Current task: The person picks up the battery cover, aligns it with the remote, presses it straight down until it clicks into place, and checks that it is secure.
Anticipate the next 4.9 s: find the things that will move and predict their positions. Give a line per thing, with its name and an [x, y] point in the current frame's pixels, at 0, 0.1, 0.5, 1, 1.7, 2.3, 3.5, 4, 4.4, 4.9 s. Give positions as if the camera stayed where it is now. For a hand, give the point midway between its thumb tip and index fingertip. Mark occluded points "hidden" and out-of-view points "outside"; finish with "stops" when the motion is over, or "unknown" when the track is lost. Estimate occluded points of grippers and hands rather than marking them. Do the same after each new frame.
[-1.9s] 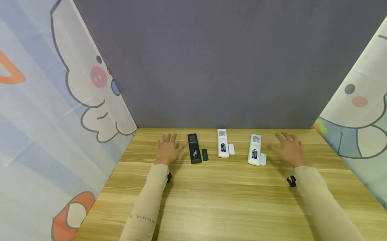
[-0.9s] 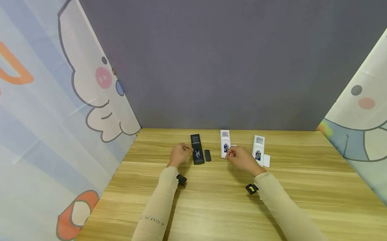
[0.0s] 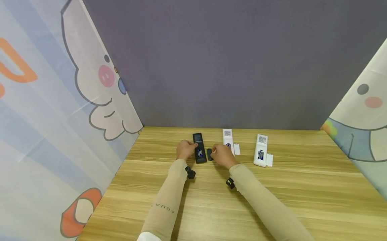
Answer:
black battery cover: [210, 155] [210, 155] [210, 154] [210, 155] [210, 154] [209, 154] [209, 150] [206, 149] [204, 150] [202, 152]
right hand: [211, 155] [211, 155] [210, 152] [209, 152] [209, 153] [209, 152] [211, 147] [208, 147] [206, 147] [205, 148]

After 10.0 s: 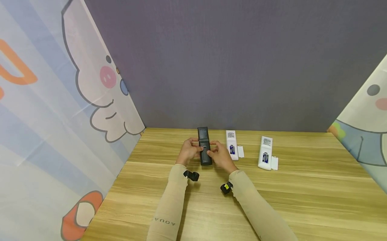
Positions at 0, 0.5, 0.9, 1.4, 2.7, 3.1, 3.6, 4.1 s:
left hand: [201, 145] [200, 147] [200, 149] [200, 150] [200, 152] [200, 152] [201, 148] [208, 141]
right hand: [208, 149] [208, 151] [207, 153] [207, 153] [206, 155] [206, 155] [207, 156] [220, 145]

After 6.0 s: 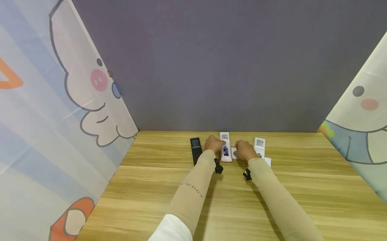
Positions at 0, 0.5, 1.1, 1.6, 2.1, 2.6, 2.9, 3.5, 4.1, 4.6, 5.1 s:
white battery cover: [234, 153] [234, 153] [234, 153] [235, 152] [234, 148] [231, 147] [230, 148] [229, 151] [227, 153] stops
right hand: [236, 153] [236, 154] [237, 152] [238, 150] [238, 144] [236, 144] [234, 145] [232, 147] stops

